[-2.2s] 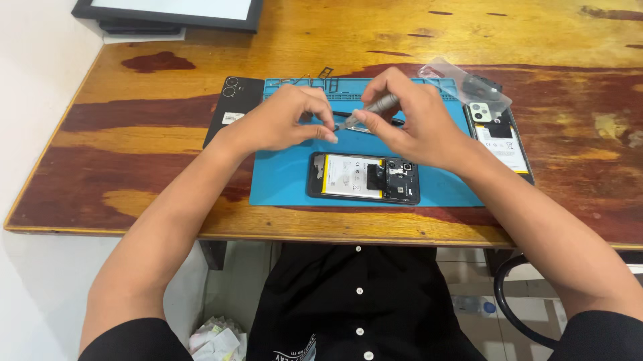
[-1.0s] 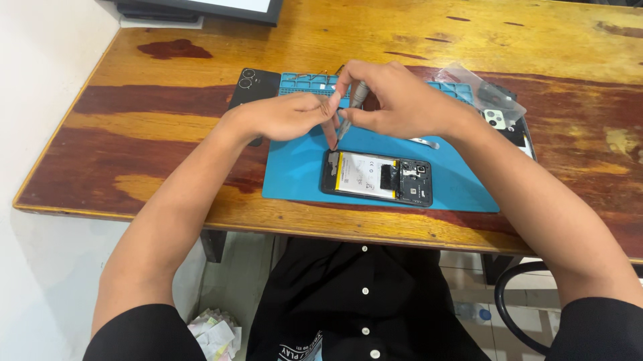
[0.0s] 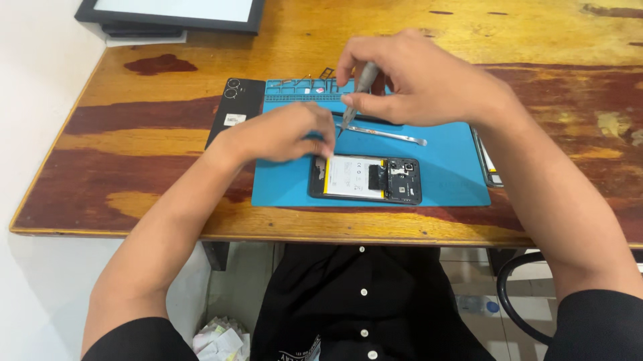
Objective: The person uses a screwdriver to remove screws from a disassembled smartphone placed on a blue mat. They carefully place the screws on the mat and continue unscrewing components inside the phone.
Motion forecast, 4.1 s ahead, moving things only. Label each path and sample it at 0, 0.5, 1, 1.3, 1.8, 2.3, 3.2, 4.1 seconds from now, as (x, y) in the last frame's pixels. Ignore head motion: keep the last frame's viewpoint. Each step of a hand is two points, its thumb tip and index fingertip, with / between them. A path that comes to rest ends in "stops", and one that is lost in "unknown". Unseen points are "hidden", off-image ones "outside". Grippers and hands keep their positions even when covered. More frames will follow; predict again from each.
silver precision screwdriver: (360, 93) (357, 67) (358, 68) (358, 69) (358, 68) (358, 67) (355, 67) (323, 120)
left hand: (326, 156)/(325, 152) (323, 90)/(326, 104) (322, 88)/(324, 104) (322, 88)/(326, 104) (323, 87)/(326, 103) (323, 87)/(326, 104) (324, 98)/(324, 105) (306, 159)/(316, 154)
right hand: (353, 102)/(346, 81) (346, 75)/(356, 57) (349, 76)/(360, 61) (350, 77)/(361, 60) (347, 78)/(360, 60) (347, 74)/(360, 58) (339, 69)/(356, 55) (314, 130)/(322, 114)

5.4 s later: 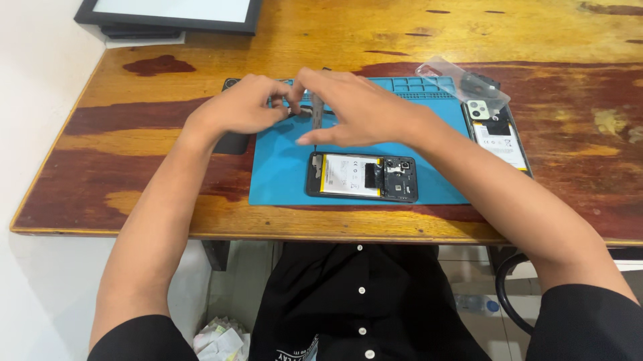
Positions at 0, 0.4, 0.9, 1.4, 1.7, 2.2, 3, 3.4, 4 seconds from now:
silver precision screwdriver: (318, 113) (318, 118) (319, 121) (366, 62) (378, 67) hidden hidden hidden (366, 93)
left hand: (287, 113)/(299, 110) (282, 131)/(276, 108) (284, 127)/(281, 113) (289, 115)/(285, 102) (291, 117)/(290, 106) (297, 122)/(295, 107) (301, 120)/(299, 95) (303, 119)/(301, 93) (313, 117)/(315, 96)
right hand: (299, 143)/(297, 98) (305, 140)/(292, 117) (311, 141)/(314, 119) (350, 65)/(362, 60) (367, 80)/(360, 76) (367, 108)/(364, 104) (371, 97)/(371, 98) (372, 103)/(371, 100) (364, 108)/(362, 105)

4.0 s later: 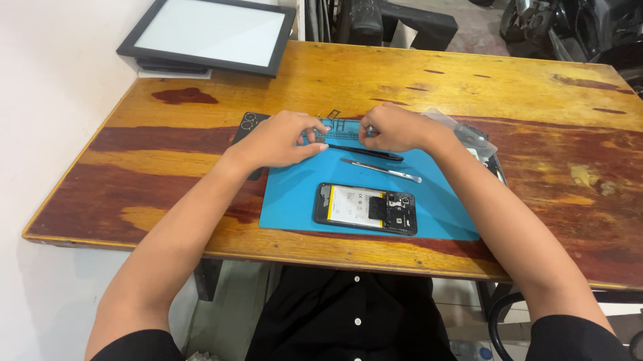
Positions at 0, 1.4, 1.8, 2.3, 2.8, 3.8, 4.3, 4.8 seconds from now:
silver precision screwdriver: (371, 131) (373, 98) (371, 107) (366, 109) (371, 80) (365, 86) stops
left hand: (325, 150)/(327, 131) (336, 126)/(343, 127) (334, 122)/(342, 128) (336, 123)/(339, 130) (335, 126)/(334, 121) stops
right hand: (368, 144)/(366, 142) (364, 104)/(352, 92) (358, 104)/(350, 94) (355, 109)/(349, 95) (368, 64)/(372, 65) (353, 76)/(362, 75) stops

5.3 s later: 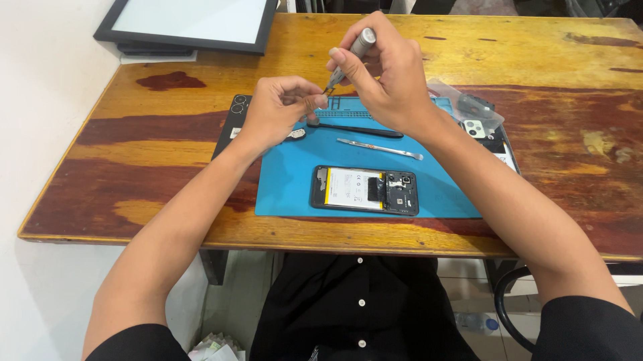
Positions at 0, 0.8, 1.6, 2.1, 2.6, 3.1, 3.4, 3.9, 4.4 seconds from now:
silver precision screwdriver: (351, 59) (330, 82) (314, 134) (324, 116) (378, 72) (370, 86) (369, 88) (370, 88) (375, 85)
left hand: (326, 99)/(325, 97) (316, 144)/(320, 133) (305, 195)/(307, 179) (311, 185)/(312, 180) (332, 120)/(327, 134) (332, 111)/(324, 122) (335, 111)/(328, 123) (335, 110)/(328, 124) (340, 112)/(335, 127)
right hand: (334, 51)/(347, 48) (315, 95)/(340, 54) (300, 145)/(313, 104) (308, 125)/(326, 80) (364, 67)/(403, 38) (364, 87)/(395, 69) (361, 86)/(395, 69) (360, 85)/(394, 67) (368, 83)/(402, 66)

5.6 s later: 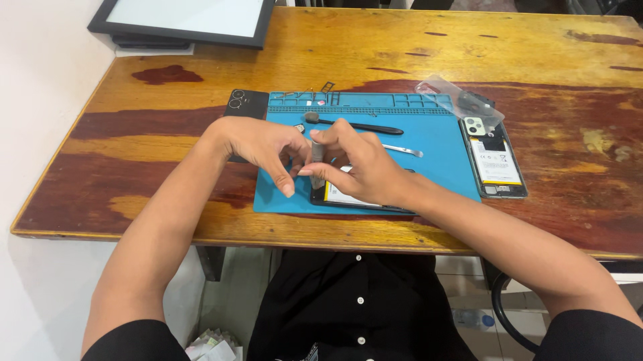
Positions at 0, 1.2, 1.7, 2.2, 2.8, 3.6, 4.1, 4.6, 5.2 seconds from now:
silver precision screwdriver: (318, 158) (308, 163) (302, 164) (299, 183) (368, 75) (369, 124) (421, 90) (425, 89) (382, 110)
opened black smartphone with exposed battery: (363, 190) (363, 190) (363, 190) (363, 190) (363, 185) (328, 175) (341, 164) (352, 149) (353, 150)
black cleaning brush: (356, 125) (356, 125) (356, 125) (356, 125) (356, 125) (353, 131) (405, 92) (413, 111) (413, 118)
metal pry tool: (392, 147) (392, 147) (392, 147) (392, 147) (392, 147) (403, 146) (422, 135) (438, 126) hidden
left hand: (288, 198)/(298, 180) (302, 137)/(301, 128) (303, 146)/(312, 128) (316, 150)/(317, 131) (332, 205)/(362, 155) (305, 196)/(327, 152) (321, 187)/(346, 139) (333, 175)/(347, 127) (332, 176)/(343, 137)
right hand: (311, 171)/(319, 140) (310, 177)/(300, 146) (299, 192)/(286, 149) (291, 201)/(286, 173) (358, 89)/(367, 56) (369, 148)/(375, 132) (417, 111)/(425, 96) (412, 109)/(419, 91) (383, 118)/(376, 110)

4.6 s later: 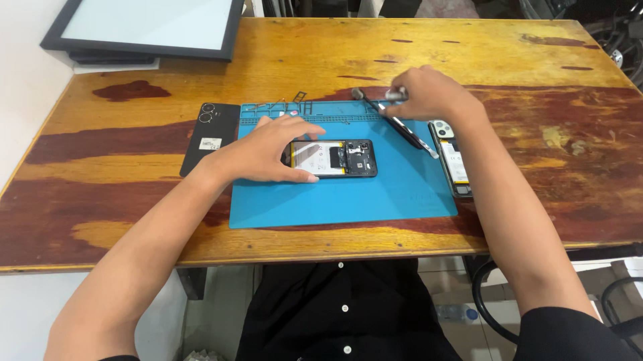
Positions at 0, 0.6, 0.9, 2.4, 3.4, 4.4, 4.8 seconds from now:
silver precision screwdriver: (397, 95) (357, 117) (361, 113) (337, 122) (342, 87) (338, 92) (338, 93)
left hand: (312, 184)/(323, 136) (311, 185)/(319, 146) (311, 185)/(319, 143) (312, 115)/(321, 123) (295, 99)/(300, 115) (291, 95)/(292, 115) (304, 106)/(313, 116)
right hand: (385, 115)/(391, 97) (358, 125)/(351, 117) (362, 122)/(356, 114) (329, 130)/(325, 121) (334, 88)/(336, 78) (329, 95)/(332, 83) (329, 96)/(333, 84)

